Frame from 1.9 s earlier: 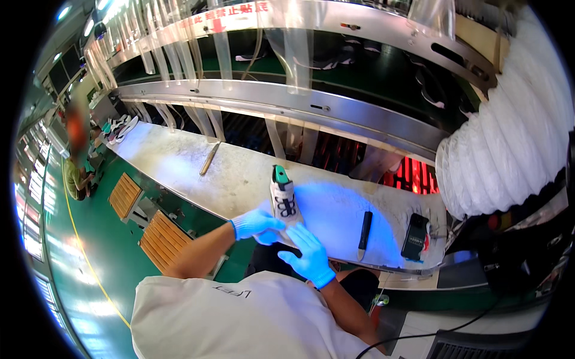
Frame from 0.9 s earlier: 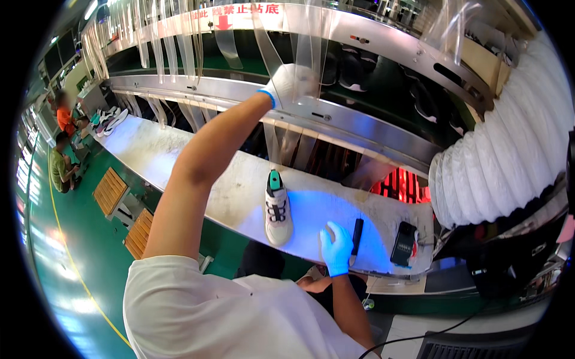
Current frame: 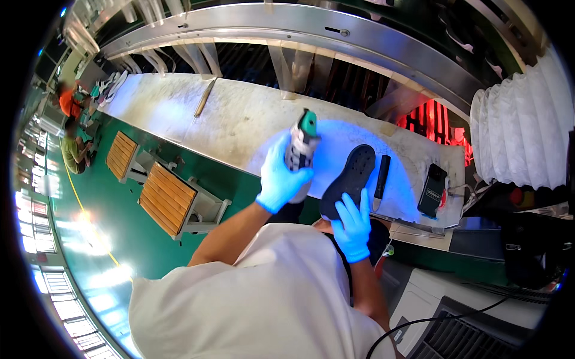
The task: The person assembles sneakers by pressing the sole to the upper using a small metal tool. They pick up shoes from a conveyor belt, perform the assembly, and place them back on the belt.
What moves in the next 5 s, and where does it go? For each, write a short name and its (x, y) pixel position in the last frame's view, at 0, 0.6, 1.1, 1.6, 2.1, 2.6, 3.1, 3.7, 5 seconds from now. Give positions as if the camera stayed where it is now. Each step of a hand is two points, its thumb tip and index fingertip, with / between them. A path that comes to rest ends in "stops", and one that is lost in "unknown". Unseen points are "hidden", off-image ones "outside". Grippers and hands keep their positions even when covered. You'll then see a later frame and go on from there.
white sneaker upper on green last: (302, 148) (298, 171) (334, 178) (338, 184) (333, 191) (332, 188) (336, 190) (336, 187) (325, 183)
black sole with pinkish tread: (349, 181) (351, 191) (351, 220) (341, 231) (336, 231) (339, 230) (335, 229) (331, 236) (307, 220)
left hand: (309, 171)/(285, 136) (296, 215)/(289, 180) (331, 194)/(338, 161) (329, 218)/(331, 216) (332, 238)/(313, 230) (335, 236)/(315, 228) (325, 235)/(322, 207) (315, 218)/(324, 206) (308, 226)/(309, 200)
right hand: (338, 217)/(340, 204) (332, 229)/(344, 213) (350, 229)/(362, 213) (352, 225)/(361, 211) (331, 236)/(344, 228) (333, 233)/(348, 227) (325, 232)/(352, 213) (311, 228)/(338, 200) (286, 216)/(318, 198)

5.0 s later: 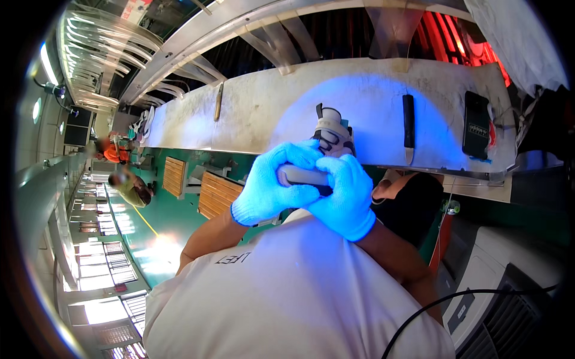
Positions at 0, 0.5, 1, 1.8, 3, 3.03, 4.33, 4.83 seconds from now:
white sneaker upper on green last: (325, 144) (320, 153) (317, 146) (322, 133) (312, 129) (308, 132) (303, 136) (310, 126)
black sole with pinkish tread: (314, 188) (321, 191) (312, 184) (314, 163) (304, 164) (308, 166) (310, 160) (293, 161)
left hand: (314, 195)/(311, 166) (301, 188)/(296, 162) (294, 186)/(292, 160) (300, 173)/(296, 144) (302, 157)/(290, 136) (302, 161)/(289, 135) (300, 168)/(290, 135) (320, 150)/(296, 134)
right hand: (294, 188)/(318, 161) (310, 196)/(332, 184) (306, 191)/(325, 181) (308, 182)/(332, 144) (298, 173)/(314, 134) (299, 175)/(318, 134) (303, 176)/(313, 140) (299, 172)/(314, 135)

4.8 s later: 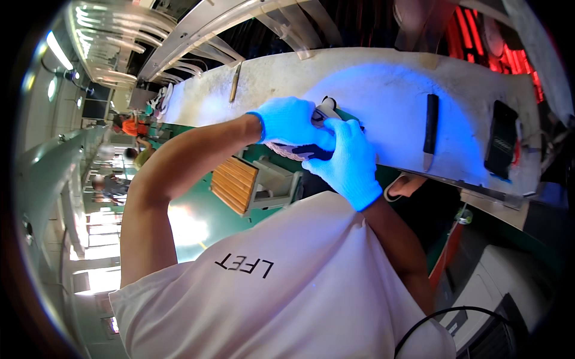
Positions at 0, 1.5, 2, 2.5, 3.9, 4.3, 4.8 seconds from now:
white sneaker upper on green last: (325, 117) (390, 139) (336, 167) (319, 160) (359, 166) (349, 159) (349, 164)
black sole with pinkish tread: (304, 152) (404, 167) (319, 194) (303, 183) (346, 223) (343, 219) (335, 192)
left hand: (333, 144)/(311, 123) (368, 198)/(364, 172) (333, 216)/(333, 180) (301, 216)/(299, 202) (356, 237)/(353, 212) (351, 235)/(340, 205) (340, 215)/(335, 182)
right hand: (310, 163)/(328, 126) (387, 186)/(406, 163) (300, 204)/(308, 166) (293, 213)/(304, 165) (361, 236)/(373, 209) (347, 230)/(361, 199) (321, 211)/(336, 161)

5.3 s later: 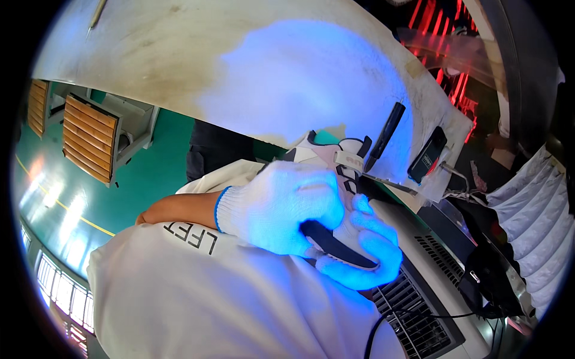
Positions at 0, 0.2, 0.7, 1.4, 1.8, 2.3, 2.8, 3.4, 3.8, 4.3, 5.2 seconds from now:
white sneaker upper on green last: (337, 175) (339, 156) (333, 117) (327, 122) (331, 115) (333, 132) (327, 97) (386, 152) (373, 175) (367, 191) (392, 195)
black sole with pinkish tread: (322, 239) (348, 229) (335, 169) (321, 161) (326, 160) (305, 164) (318, 138) (399, 166) (394, 182) (391, 197) (409, 197)
left hand: (318, 245)/(324, 221) (339, 231)/(355, 207) (338, 195)/(371, 158) (302, 167)/(315, 151) (312, 162)/(321, 143) (321, 164)/(343, 138) (277, 123)/(327, 75) (362, 189)/(392, 122) (336, 197)/(363, 124) (338, 212)/(378, 159) (378, 204)/(392, 179)
right hand: (310, 249)/(320, 262) (335, 243)/(363, 233) (325, 182)/(350, 150) (331, 178)/(346, 142) (324, 177)/(347, 127) (340, 142)/(347, 121) (387, 90)/(359, 79) (416, 203)/(435, 115) (401, 241)/(432, 133) (378, 245)/(404, 155) (426, 227)/(430, 146)

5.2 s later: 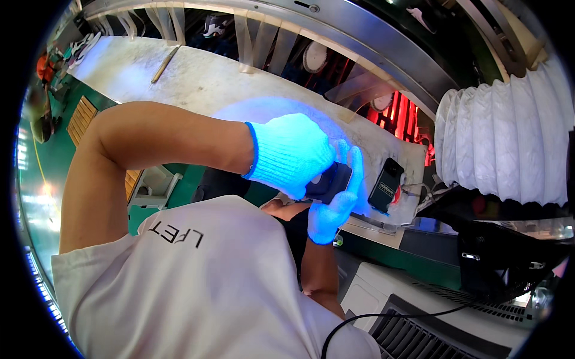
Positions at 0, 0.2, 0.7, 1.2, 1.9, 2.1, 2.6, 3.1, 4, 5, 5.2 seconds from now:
white sneaker upper on green last: (317, 181) (322, 181) (316, 190) (301, 187) (264, 166) (254, 166) (246, 153) (254, 156) (244, 150) (249, 139) (248, 132)
black sole with pinkish tread: (335, 183) (337, 184) (338, 198) (330, 212) (259, 199) (251, 195) (241, 184) (249, 187) (245, 180) (250, 166) (227, 141)
black-handled metal tool: (332, 154) (332, 154) (332, 154) (332, 154) (332, 154) (329, 148) (274, 153) (284, 170) (284, 162) (326, 181) (319, 177)
left hand: (304, 187)/(314, 169) (309, 186)/(319, 169) (308, 208)/(321, 177) (298, 232)/(314, 207) (251, 224)/(257, 144) (234, 212)/(248, 139) (238, 212)/(246, 132) (248, 214)/(256, 131) (230, 184)/(240, 134) (233, 152)/(247, 119) (271, 186)/(288, 168)
right hand: (352, 197)/(352, 150) (352, 187)/(360, 152) (357, 202)/(357, 165) (350, 215)/(348, 184) (324, 160)/(351, 149) (323, 150)/(344, 137) (327, 111)/(306, 115) (336, 128)/(310, 137) (320, 124)/(301, 139) (336, 150)/(336, 151) (318, 145)/(319, 148)

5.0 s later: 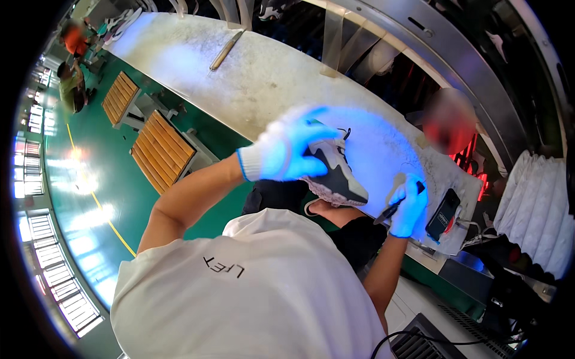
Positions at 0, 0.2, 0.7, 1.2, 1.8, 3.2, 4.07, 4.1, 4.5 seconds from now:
white sneaker upper on green last: (334, 157) (329, 145) (351, 169) (360, 173) (358, 173) (353, 174) (350, 177) stops
black sole with pinkish tread: (332, 187) (304, 151) (343, 195) (355, 201) (358, 200) (349, 204) (346, 208) stops
black-handled metal tool: (395, 206) (388, 200) (397, 206) (416, 202) (399, 196) (422, 198) stops
left hand: (315, 169)/(333, 134) (346, 206)/(365, 188) (314, 193)/(351, 145) (338, 206)/(382, 157) (343, 202)/(382, 168) (339, 201)/(374, 178) (334, 204)/(370, 183) (335, 204)/(370, 184) (337, 203)/(367, 180)
right hand: (408, 174)/(407, 174) (390, 164)/(390, 166) (377, 170)/(378, 160) (434, 161)/(422, 162) (431, 161)/(411, 172) (361, 213)/(365, 182) (359, 210)/(359, 191) (358, 209)/(358, 191) (364, 204)/(360, 187)

